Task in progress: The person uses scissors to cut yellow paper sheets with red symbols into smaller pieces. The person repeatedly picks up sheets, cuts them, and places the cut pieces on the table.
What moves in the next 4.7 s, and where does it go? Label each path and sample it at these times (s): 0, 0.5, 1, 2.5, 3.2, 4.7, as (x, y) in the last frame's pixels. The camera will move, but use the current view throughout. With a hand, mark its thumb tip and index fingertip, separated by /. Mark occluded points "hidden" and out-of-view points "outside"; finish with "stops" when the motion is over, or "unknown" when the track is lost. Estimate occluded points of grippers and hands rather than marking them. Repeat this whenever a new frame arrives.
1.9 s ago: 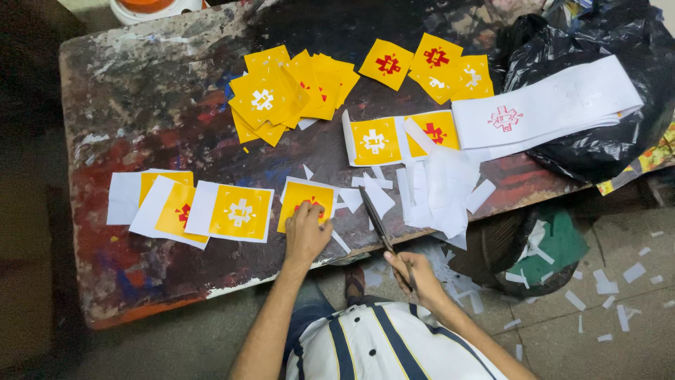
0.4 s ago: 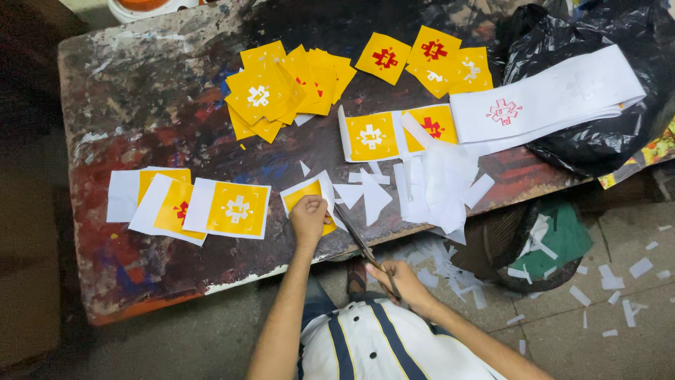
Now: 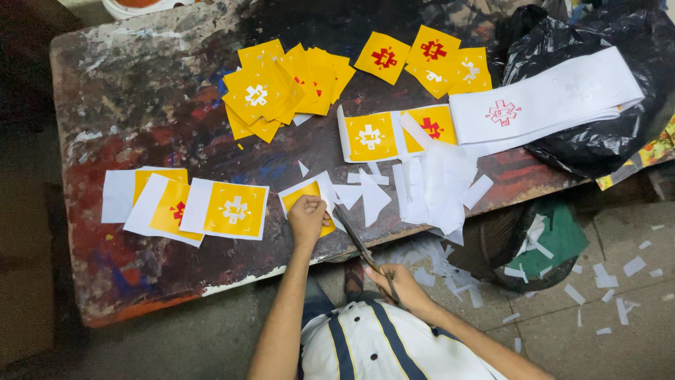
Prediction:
large metal scissors: (364, 251) (350, 244) (347, 242) (339, 222) (382, 234) (378, 249)
left hand: (323, 202)/(321, 202) (323, 203)/(320, 202) (323, 202)/(322, 203) (324, 204)/(322, 202) (339, 211)/(320, 213) (324, 201)/(322, 194)
right hand: (368, 269)/(383, 290) (345, 255)/(360, 275) (347, 253)/(355, 274) (338, 234)/(354, 253) (385, 249)/(395, 269) (383, 267)/(398, 286)

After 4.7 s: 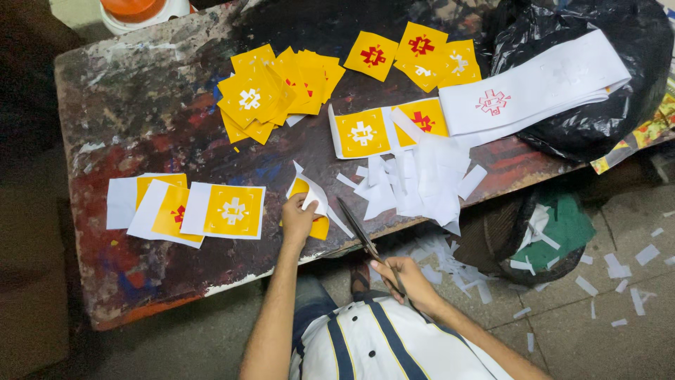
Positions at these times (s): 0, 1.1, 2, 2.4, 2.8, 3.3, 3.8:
large metal scissors: (369, 246) (368, 238) (355, 229) stops
yellow paper square with red symbol: (307, 207) (319, 195) stops
left hand: (316, 201)/(314, 195) (327, 192)/(322, 181) (329, 194)/(327, 197) stops
right hand: (374, 263)/(390, 281) (371, 251)/(383, 274) (352, 237)/(372, 258) (352, 238)/(374, 256) (351, 240)/(372, 258) stops

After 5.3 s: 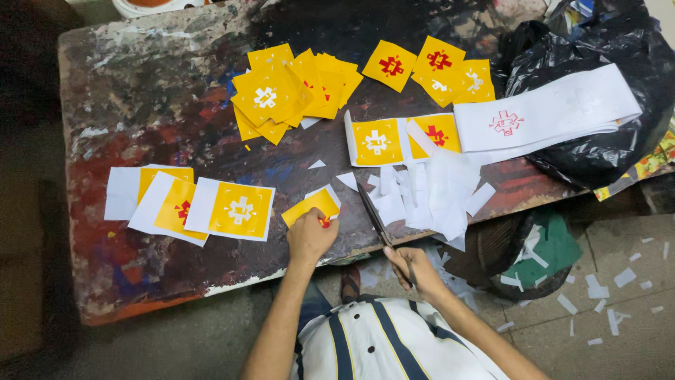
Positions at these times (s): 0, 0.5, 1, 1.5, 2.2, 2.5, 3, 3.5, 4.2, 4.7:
large metal scissors: (383, 233) (379, 252) (375, 252) (369, 259) (350, 247) (348, 247) (342, 235) (339, 231) (383, 237) (379, 243)
left hand: (335, 219)/(320, 219) (338, 216)/(319, 210) (330, 204)/(319, 205) (322, 212)/(317, 205) (318, 214)/(308, 200) (318, 215)/(307, 200) (319, 216)/(309, 199) (319, 218)/(311, 199) (343, 223)/(329, 208) (340, 208)/(336, 201)
right hand: (387, 249)/(399, 271) (384, 267)/(398, 287) (380, 268)/(396, 287) (374, 276)/(392, 293) (351, 260)/(368, 280) (351, 264)/(367, 282) (340, 249)/(362, 268) (340, 244)/(355, 261) (387, 255)/(398, 276) (383, 259)/(397, 278)

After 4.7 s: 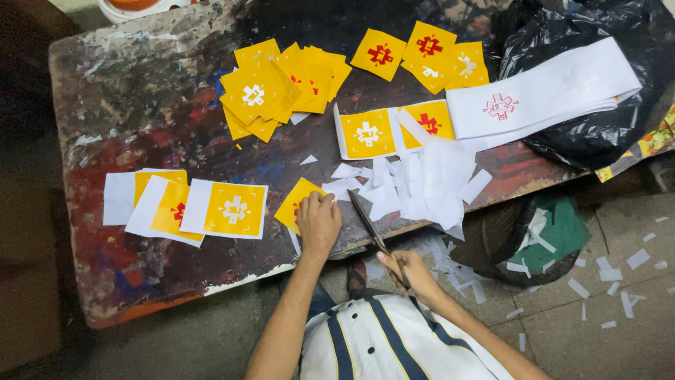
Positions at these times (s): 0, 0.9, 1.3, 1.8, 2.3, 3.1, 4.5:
large metal scissors: (377, 239) (369, 246) (369, 245) (361, 250) (352, 256) (336, 251) (393, 215)
yellow paper square with red symbol: (302, 207) (298, 208) (298, 213) (294, 218) (294, 220) (294, 220) (282, 192)
left hand: (336, 204)/(331, 198) (313, 207)/(308, 196) (317, 212)/(309, 211) (300, 216)/(294, 212) (292, 218)/(287, 216) (294, 220)/(287, 216) (252, 200)/(259, 192)
right hand: (380, 255)/(395, 274) (375, 263)/(392, 281) (376, 262)/(391, 280) (369, 268)/(390, 284) (360, 275)/(379, 291) (332, 260)/(353, 276) (394, 232)/(405, 251)

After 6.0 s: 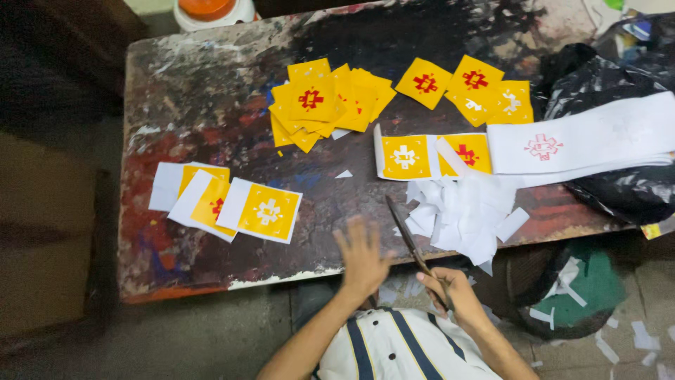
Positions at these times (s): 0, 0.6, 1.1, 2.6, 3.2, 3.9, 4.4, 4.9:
large metal scissors: (415, 252) (420, 260) (421, 262) (374, 260) (374, 259) (358, 236) (370, 232) (405, 254)
yellow paper square with white symbol: (266, 212) (258, 218) (303, 231) (327, 220) stops
left hand: (394, 252)/(372, 223) (267, 222)/(231, 210) (291, 222)/(295, 219) (341, 221)/(332, 202) (341, 221)/(330, 201) (341, 222)/(323, 198) (341, 222)/(327, 199) (346, 251)/(339, 238)
right hand: (422, 276)/(432, 294) (426, 284)/(434, 301) (423, 285)/(433, 302) (374, 272)/(388, 290) (373, 273)/(391, 291) (358, 248)/(375, 269) (370, 245)/(383, 265) (409, 271)/(419, 293)

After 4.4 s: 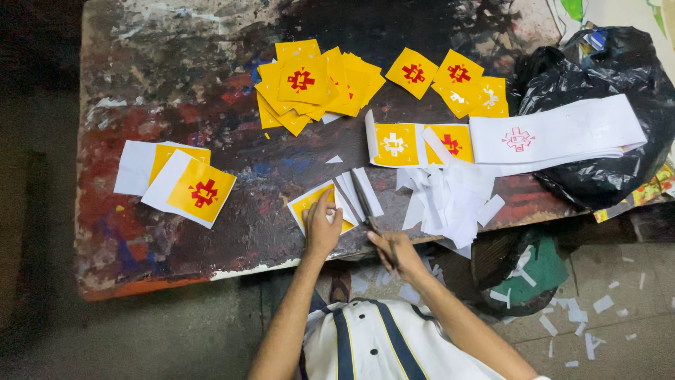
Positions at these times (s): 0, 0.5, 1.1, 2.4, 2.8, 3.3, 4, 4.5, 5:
large metal scissors: (371, 221) (404, 242) (396, 261) (365, 251) (364, 253) (364, 251) (357, 236) (362, 226) (388, 242)
yellow paper square with white symbol: (322, 210) (325, 211) (327, 209) (320, 209) (320, 210) (321, 212) (320, 213) (319, 215) (300, 227)
left hand: (341, 210)/(328, 186) (346, 239)/(338, 226) (348, 210)/(335, 205) (335, 210)/(330, 203) (334, 210)/(330, 203) (336, 211)/(331, 202) (339, 212)/(332, 202) (335, 214)/(332, 204) (326, 215)/(304, 218)
right hand: (371, 234)/(383, 254) (408, 259)/(417, 281) (401, 276)/(413, 297) (362, 265)/(377, 284) (360, 267)/(374, 283) (362, 265)/(380, 284) (355, 251)/(372, 272) (362, 241)/(374, 261) (392, 257)/(404, 279)

